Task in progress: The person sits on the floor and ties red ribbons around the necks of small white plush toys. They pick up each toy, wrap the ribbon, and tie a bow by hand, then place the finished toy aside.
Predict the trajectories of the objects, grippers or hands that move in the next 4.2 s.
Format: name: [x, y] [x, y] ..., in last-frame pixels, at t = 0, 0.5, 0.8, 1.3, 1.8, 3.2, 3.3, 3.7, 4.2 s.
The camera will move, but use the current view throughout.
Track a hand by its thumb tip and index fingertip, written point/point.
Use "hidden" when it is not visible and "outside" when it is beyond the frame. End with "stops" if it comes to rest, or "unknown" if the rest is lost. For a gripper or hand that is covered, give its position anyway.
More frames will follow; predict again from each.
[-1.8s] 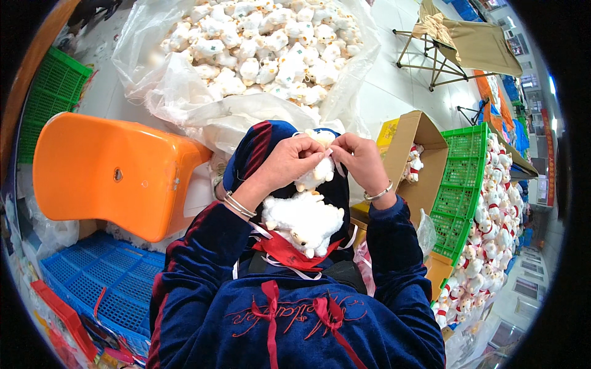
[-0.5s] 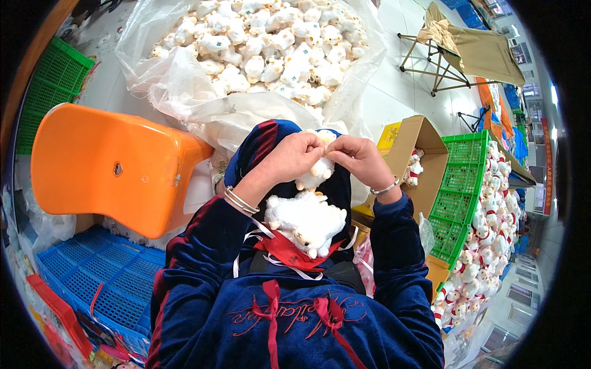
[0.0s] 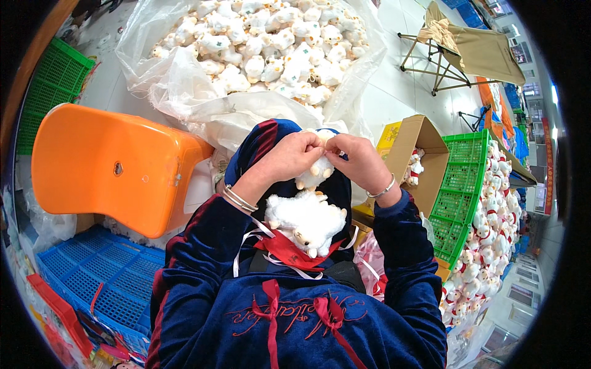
pink ribbon with red cape: [325, 151] [324, 152] [322, 153] [321, 153] [313, 155] stops
left hand: [322, 150]/[318, 154] [319, 153]/[317, 154] [319, 155]/[319, 151] [317, 153]/[316, 150] [313, 153]/[310, 150] [307, 159]/[302, 159] [306, 159]/[302, 161] [307, 156]/[305, 157] [312, 153]/[311, 153]
right hand: [328, 155]/[331, 152] [327, 157]/[330, 153] [324, 157]/[329, 153] [323, 157]/[328, 154] [327, 157]/[330, 152] [328, 167]/[327, 164] [330, 161]/[327, 159] [324, 159]/[323, 155] [319, 163]/[320, 159]

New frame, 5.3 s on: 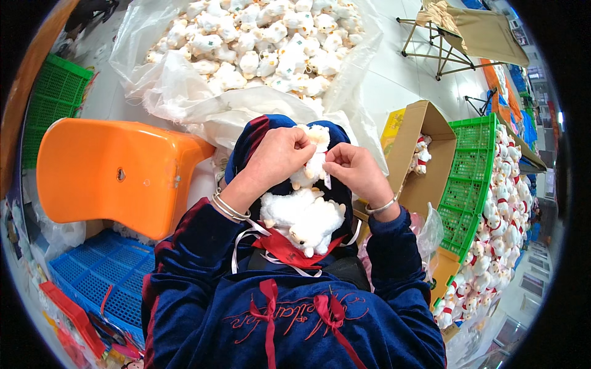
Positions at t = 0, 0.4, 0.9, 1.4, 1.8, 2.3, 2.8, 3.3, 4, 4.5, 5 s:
pink ribbon with red cape: [320, 159] [324, 152] [318, 158] [322, 166] [320, 164] [308, 169] [311, 166] stops
left hand: [313, 147]/[304, 151] [315, 151]/[307, 152] [312, 161]/[306, 160] [317, 167]/[308, 168] [313, 162]/[307, 163] [301, 160]/[300, 167] [308, 163]/[305, 166] [301, 162]/[299, 168] [295, 164]/[296, 163] [297, 161]/[296, 163] [299, 163]/[298, 157]
right hand: [324, 165]/[328, 163] [333, 151]/[329, 154] [323, 158]/[324, 162] [329, 162]/[328, 166] [326, 156]/[325, 163] [322, 158]/[317, 166] [318, 161]/[317, 170] stops

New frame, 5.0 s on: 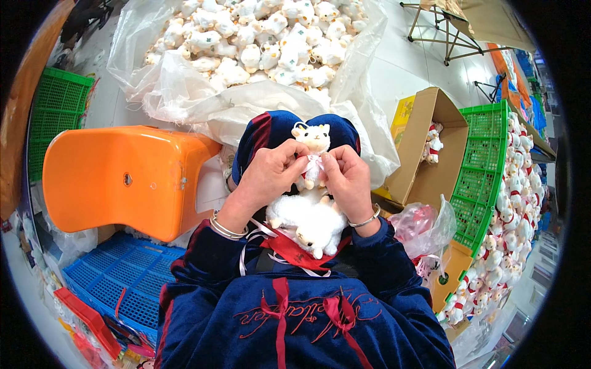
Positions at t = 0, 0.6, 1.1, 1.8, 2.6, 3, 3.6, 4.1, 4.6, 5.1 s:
right hand: [322, 157]/[324, 164] [314, 162]/[321, 160] [316, 164]/[319, 160] [316, 160]/[318, 158] [315, 166]/[318, 163] [314, 167]/[320, 165] [315, 161]/[316, 156] stops

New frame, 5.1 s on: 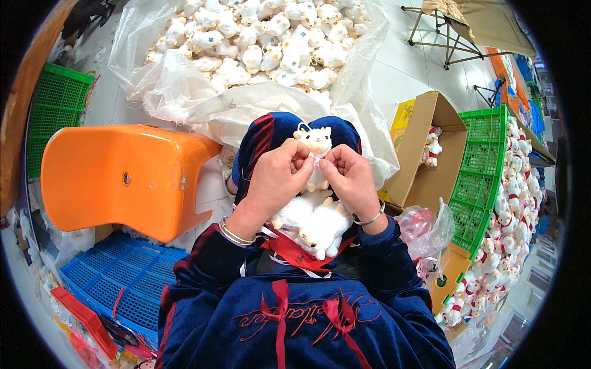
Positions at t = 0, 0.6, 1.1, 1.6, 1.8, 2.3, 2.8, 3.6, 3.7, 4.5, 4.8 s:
left hand: [310, 162]/[304, 157] [304, 158]/[299, 163] [309, 159]/[306, 162] [303, 162]/[298, 168] [303, 160]/[301, 165] [306, 160]/[304, 168] [312, 168]/[310, 172] [309, 162]/[306, 166] [309, 163]/[306, 166] [307, 172]/[304, 170] [310, 179]/[307, 174]

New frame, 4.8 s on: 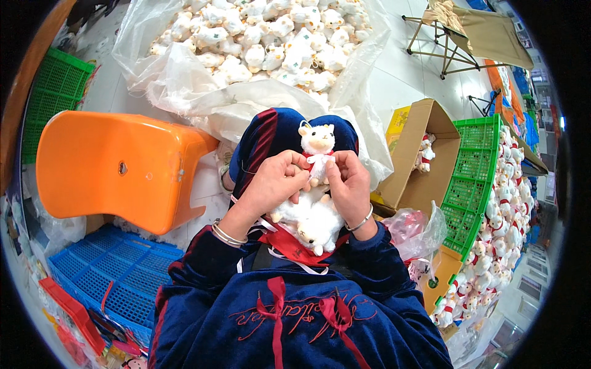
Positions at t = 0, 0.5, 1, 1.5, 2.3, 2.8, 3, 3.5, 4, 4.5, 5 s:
left hand: [309, 174]/[306, 170] [298, 143]/[297, 156] [297, 147]/[298, 148] [302, 158]/[299, 153] [312, 168]/[302, 166] [312, 169]/[303, 168] [312, 169]/[303, 167] [311, 170]/[303, 168] [312, 169]/[306, 163] [306, 170]/[299, 167] [304, 167]/[300, 163]
right hand: [326, 163]/[328, 163] [323, 165]/[328, 164] [320, 166]/[326, 165] [320, 166]/[326, 164] [324, 166]/[328, 168] [327, 168]/[330, 169] [329, 166]/[332, 169] [322, 168]/[328, 170] [321, 175]/[326, 174] [320, 176]/[325, 174] [323, 171]/[325, 172]

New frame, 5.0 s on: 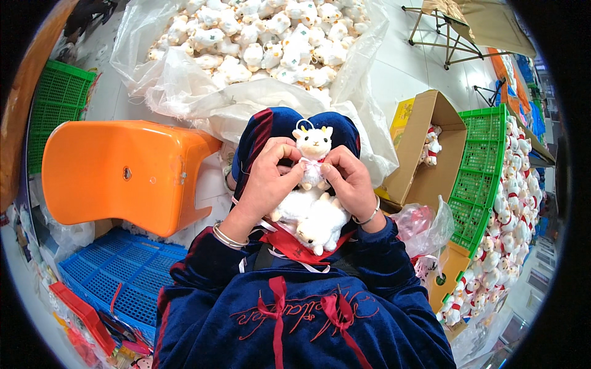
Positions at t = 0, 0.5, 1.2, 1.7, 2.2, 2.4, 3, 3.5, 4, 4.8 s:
pink ribbon with red cape: [311, 163] [313, 162] [317, 164] [314, 159] [315, 160] [310, 159] [321, 163] [318, 167] [325, 167] [320, 167]
left hand: [303, 166]/[298, 162] [308, 165]/[300, 162] [313, 166]/[305, 164] [315, 163]/[309, 161] [311, 162]/[306, 160] [307, 162]/[303, 159] [311, 160]/[306, 161] [307, 160]/[308, 161] [314, 166]/[312, 167] [310, 169]/[306, 170]
right hand: [322, 169]/[324, 170] [320, 168]/[326, 168] [329, 162]/[333, 158] [322, 164]/[323, 159] [320, 166]/[321, 160] [319, 167]/[318, 161] [319, 175]/[330, 179] [325, 176]/[330, 178] [336, 170]/[336, 165] [330, 162]/[327, 165]

